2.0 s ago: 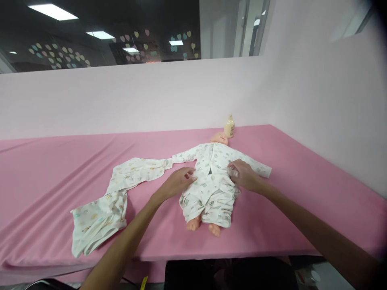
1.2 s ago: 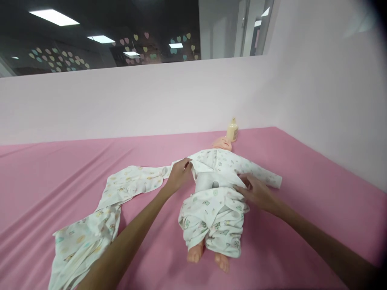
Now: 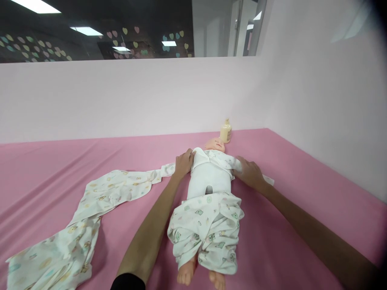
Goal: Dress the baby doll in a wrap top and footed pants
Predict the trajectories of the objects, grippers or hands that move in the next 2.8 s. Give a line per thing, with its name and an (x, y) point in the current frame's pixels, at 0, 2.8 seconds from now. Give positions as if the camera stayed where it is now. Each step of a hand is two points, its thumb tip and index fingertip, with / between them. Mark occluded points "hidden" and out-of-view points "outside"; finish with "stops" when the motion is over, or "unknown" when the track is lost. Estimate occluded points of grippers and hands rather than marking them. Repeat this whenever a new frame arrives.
white baby pants with green print: (207, 227) (216, 209)
left hand: (194, 153)/(193, 156) (197, 153)/(201, 154)
right hand: (233, 169)/(236, 159) (213, 165)/(217, 167)

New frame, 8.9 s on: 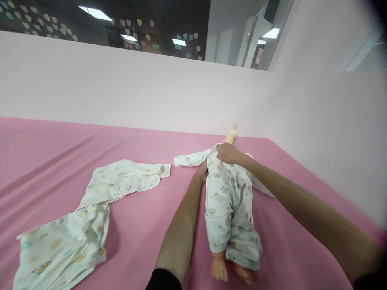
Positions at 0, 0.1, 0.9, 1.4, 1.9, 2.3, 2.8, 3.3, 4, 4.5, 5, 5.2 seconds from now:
baby doll: (229, 177) (229, 177) (229, 181) (228, 181) (227, 181) (227, 181) (227, 180) (225, 183) stops
white baby top with green print: (219, 151) (219, 151) (219, 151) (219, 151) (219, 151) (219, 151) (219, 151) (219, 151) (244, 160) (250, 174) (241, 174) (238, 174)
white baby pants with green print: (230, 204) (230, 204) (226, 212) (226, 213) (229, 215) (229, 216) (227, 212) (233, 213) (285, 240) stops
left hand: (214, 154)/(218, 157) (216, 155)/(218, 159) (207, 152)/(217, 156) (214, 161)/(217, 162) (209, 172)/(207, 171) (207, 168)/(208, 161) (208, 163)/(206, 159) unknown
right hand: (219, 155)/(220, 156) (222, 153)/(221, 154) (209, 158)/(210, 160) (212, 170)/(215, 166) (213, 168)/(215, 166) (216, 164)/(216, 165) (216, 157)/(214, 156) (225, 169)/(226, 165) (250, 164)/(249, 167) (261, 193)/(260, 197) unknown

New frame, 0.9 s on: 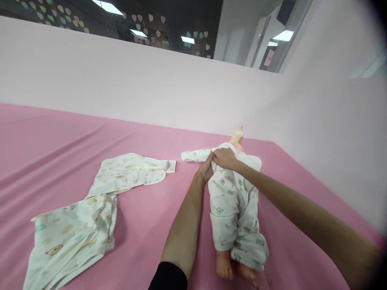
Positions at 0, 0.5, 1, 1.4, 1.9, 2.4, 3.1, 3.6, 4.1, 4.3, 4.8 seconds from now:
white baby top with green print: (235, 153) (235, 153) (235, 153) (235, 153) (235, 153) (235, 153) (252, 160) (259, 174) (249, 174) (246, 174) (240, 172)
white baby pants with green print: (235, 209) (235, 210) (238, 213) (237, 214) (235, 209) (245, 210) (299, 239) stops
left hand: (214, 151)/(223, 156) (220, 160)/(223, 161) (214, 170)/(212, 169) (213, 166)/(214, 160) (213, 161)/(212, 157) unknown
right hand: (215, 157)/(216, 158) (218, 168)/(221, 165) (218, 167)/(220, 164) (222, 163)/(222, 164) (222, 156)/(220, 155) (232, 168)/(233, 164) (257, 165)/(255, 168) (267, 194)/(265, 198) unknown

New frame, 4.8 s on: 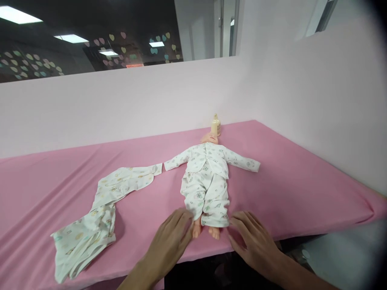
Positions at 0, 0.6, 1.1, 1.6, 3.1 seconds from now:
white baby pants with green print: (206, 196) (204, 201) (204, 196) (202, 198) (208, 205)
left hand: (189, 226)/(195, 224) (178, 227)/(180, 233) (186, 224)/(192, 213) (174, 229)/(179, 224) unknown
right hand: (234, 232)/(228, 227) (231, 248)/(232, 255) (206, 224)/(203, 225) (203, 225)/(203, 230) (217, 170)/(214, 170)

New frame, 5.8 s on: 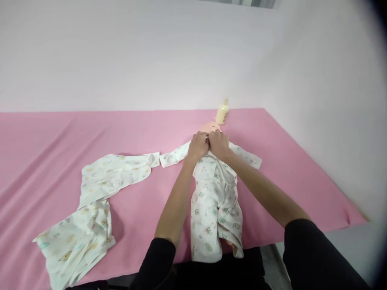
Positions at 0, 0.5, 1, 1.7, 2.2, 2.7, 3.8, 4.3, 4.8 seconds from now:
left hand: (206, 139)/(209, 140) (210, 141)/(213, 143) (210, 138)/(214, 138) (208, 138)/(209, 141) (207, 140)/(208, 142) (215, 143)/(214, 145) (212, 142)/(203, 144) (206, 148)/(208, 149) (218, 155)/(215, 160)
right hand: (211, 138)/(211, 139) (213, 138)/(214, 140) (217, 138)/(218, 140) (219, 137)/(223, 140) (221, 147)/(223, 147) (221, 141)/(223, 143) (221, 153)/(224, 155) (221, 157)/(221, 161) (226, 156)/(225, 157)

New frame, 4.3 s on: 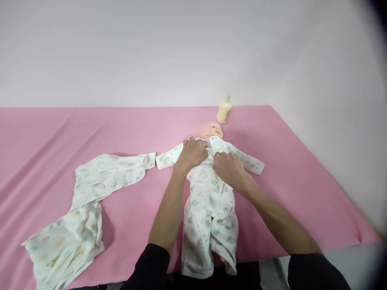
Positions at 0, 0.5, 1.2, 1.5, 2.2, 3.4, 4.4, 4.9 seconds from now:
white baby top with green print: (210, 162) (215, 162) (225, 157) (230, 156) (195, 153) (184, 160) (182, 163) (181, 163)
left hand: (204, 153)/(205, 154) (215, 162)/(211, 169) (193, 149)/(191, 155) (160, 144)/(161, 147) (186, 141)/(185, 142) (166, 154)/(166, 157) (166, 158)/(164, 159) (166, 156)/(167, 153)
right hand: (220, 163)/(220, 167) (225, 163)/(223, 164) (246, 158)/(244, 161) (267, 159)/(266, 160) (197, 152)/(195, 147) (196, 147)/(192, 141) (181, 148)/(177, 146) (177, 149)/(172, 147)

